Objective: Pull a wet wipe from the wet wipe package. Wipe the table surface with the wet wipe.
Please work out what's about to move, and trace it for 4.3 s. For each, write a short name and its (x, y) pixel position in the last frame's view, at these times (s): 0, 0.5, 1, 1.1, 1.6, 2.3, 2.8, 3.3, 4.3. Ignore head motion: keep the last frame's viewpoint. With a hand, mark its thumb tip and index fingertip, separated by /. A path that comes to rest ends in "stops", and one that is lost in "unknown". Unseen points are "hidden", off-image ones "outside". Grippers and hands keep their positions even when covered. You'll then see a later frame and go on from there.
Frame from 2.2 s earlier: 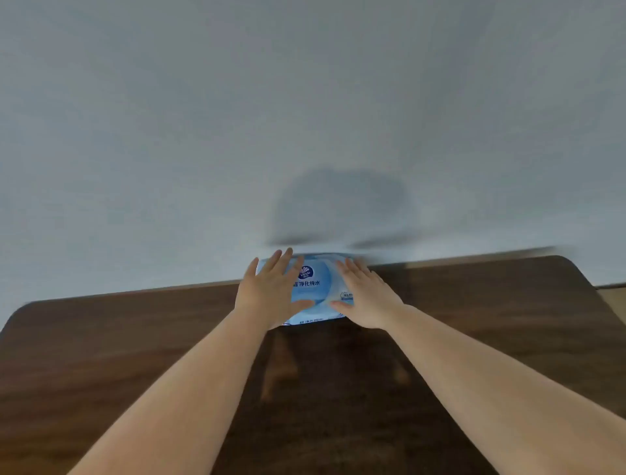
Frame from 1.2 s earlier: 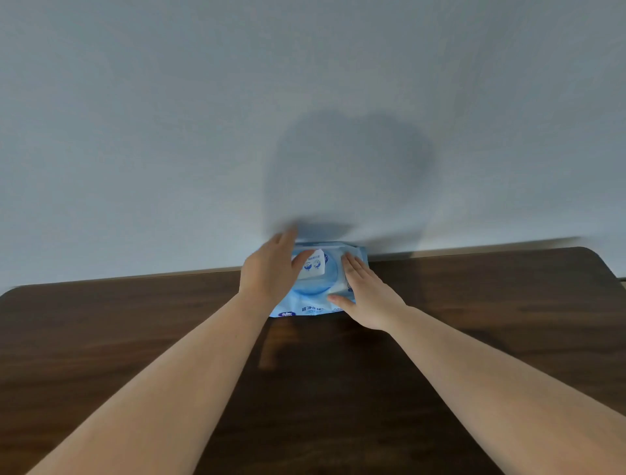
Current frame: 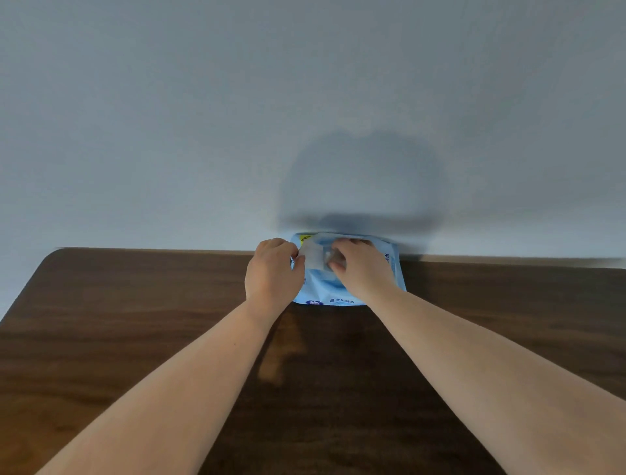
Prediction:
white wet wipe: (332, 259) (337, 259) (340, 239) (321, 252) (209, 306) (190, 302) (173, 313) (154, 368) (59, 364)
left hand: (296, 252)/(291, 267) (295, 248)/(290, 264) (299, 246)/(294, 244) (295, 247)/(292, 252) (191, 300)/(194, 306) (152, 303)/(155, 306) (162, 323)/(163, 321) (113, 355)/(90, 334) (56, 444)/(9, 408)
right hand: (333, 258)/(335, 251) (350, 252)/(347, 259) (351, 226)/(354, 232) (331, 232)/(332, 236) (224, 278)/(226, 282) (206, 272)/(213, 275) (169, 312)/(178, 310) (174, 385)/(168, 368) (13, 392)/(40, 337)

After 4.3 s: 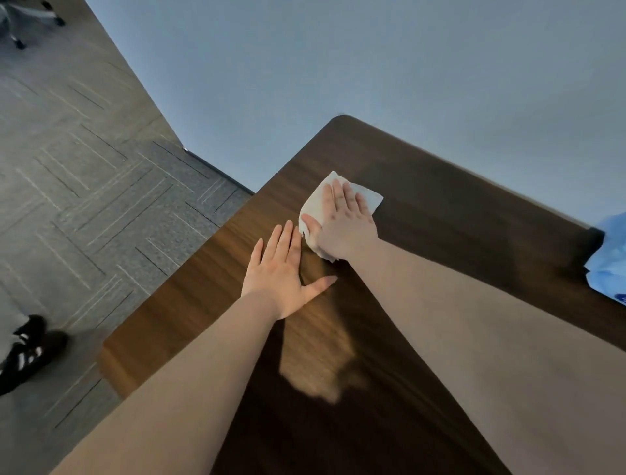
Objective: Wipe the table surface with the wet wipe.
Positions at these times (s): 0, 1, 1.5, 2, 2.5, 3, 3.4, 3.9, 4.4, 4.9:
white wet wipe: (335, 212) outside outside outside outside (439, 272) (358, 232) (432, 275) outside outside
left hand: (336, 273)/(299, 224) (622, 420)/(589, 334) outside outside outside/(610, 370) (417, 374)/(367, 284) (410, 373)/(365, 286) (413, 374)/(369, 287) outside outside
right hand: (306, 214)/(328, 182) outside outside outside outside (416, 276)/(430, 238) (336, 235)/(351, 202) (411, 277)/(426, 240) outside outside

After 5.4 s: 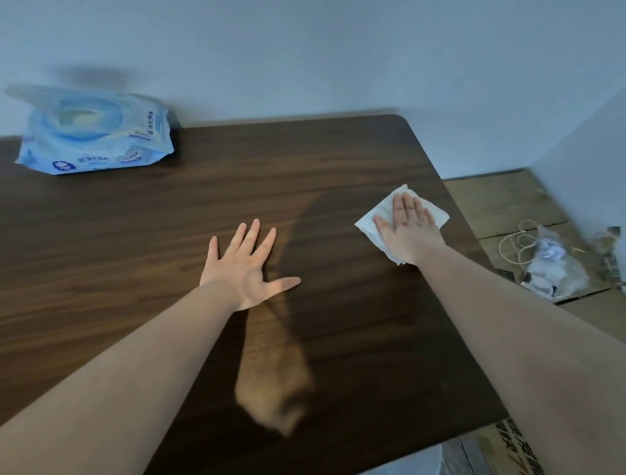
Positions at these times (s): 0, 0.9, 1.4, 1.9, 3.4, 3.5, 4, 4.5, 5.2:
white wet wipe: (401, 222) outside outside outside (412, 236) (406, 241) (262, 246) (43, 277) outside
left hand: (300, 275)/(275, 225) outside outside outside (269, 288)/(253, 231) (269, 289)/(253, 231) (215, 307)/(208, 255) outside outside
right hand: (379, 216)/(399, 194) outside outside outside (387, 226)/(419, 209) (380, 232)/(411, 213) (232, 245)/(258, 211) outside/(20, 246) outside

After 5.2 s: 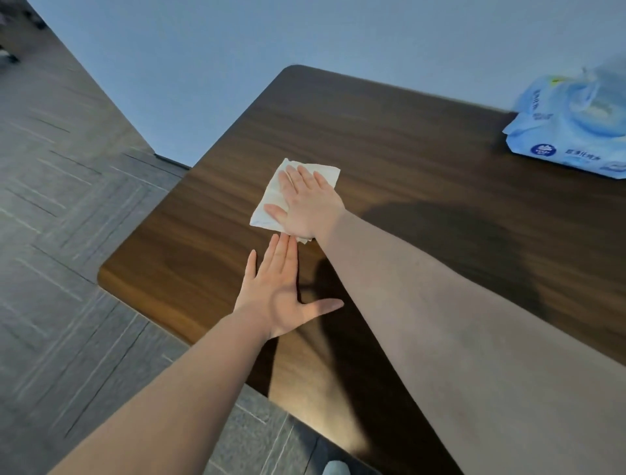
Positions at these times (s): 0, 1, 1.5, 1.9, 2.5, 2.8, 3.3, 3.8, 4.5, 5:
white wet wipe: (293, 198) outside outside outside outside (438, 304) (252, 225) (359, 272) outside outside
left hand: (339, 300)/(296, 229) outside/(572, 334) outside outside (559, 432)/(509, 317) (312, 345)/(267, 264) (271, 326)/(219, 253) (318, 334)/(280, 265) outside outside
right hand: (268, 202)/(281, 169) outside outside outside outside (407, 299)/(435, 259) (222, 232)/(244, 196) (328, 272)/(357, 233) outside outside

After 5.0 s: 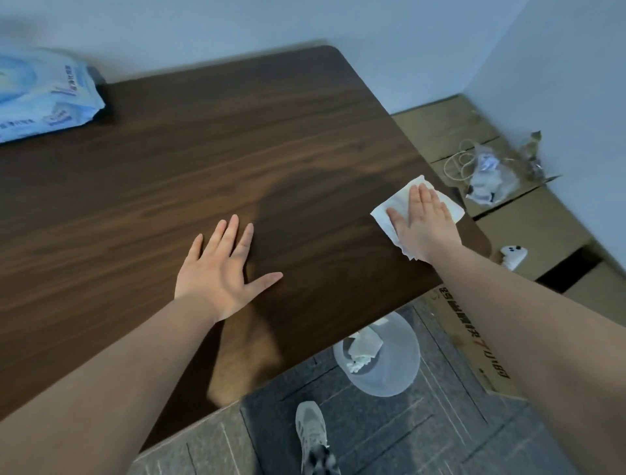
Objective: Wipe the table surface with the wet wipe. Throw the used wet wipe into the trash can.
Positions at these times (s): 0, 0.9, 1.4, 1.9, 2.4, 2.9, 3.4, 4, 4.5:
white wet wipe: (416, 215) (146, 333) outside outside outside (261, 311) (421, 254) (490, 305) (409, 345)
left hand: (280, 268)/(250, 217) outside outside outside outside (157, 349)/(140, 283) (371, 269)/(356, 221) (491, 256)/(481, 217) (491, 265)/(491, 230)
right hand: (390, 210)/(416, 187) (106, 355)/(125, 288) outside outside outside (230, 327)/(247, 264) (397, 254)/(416, 216) (501, 318)/(491, 297) (421, 362)/(412, 353)

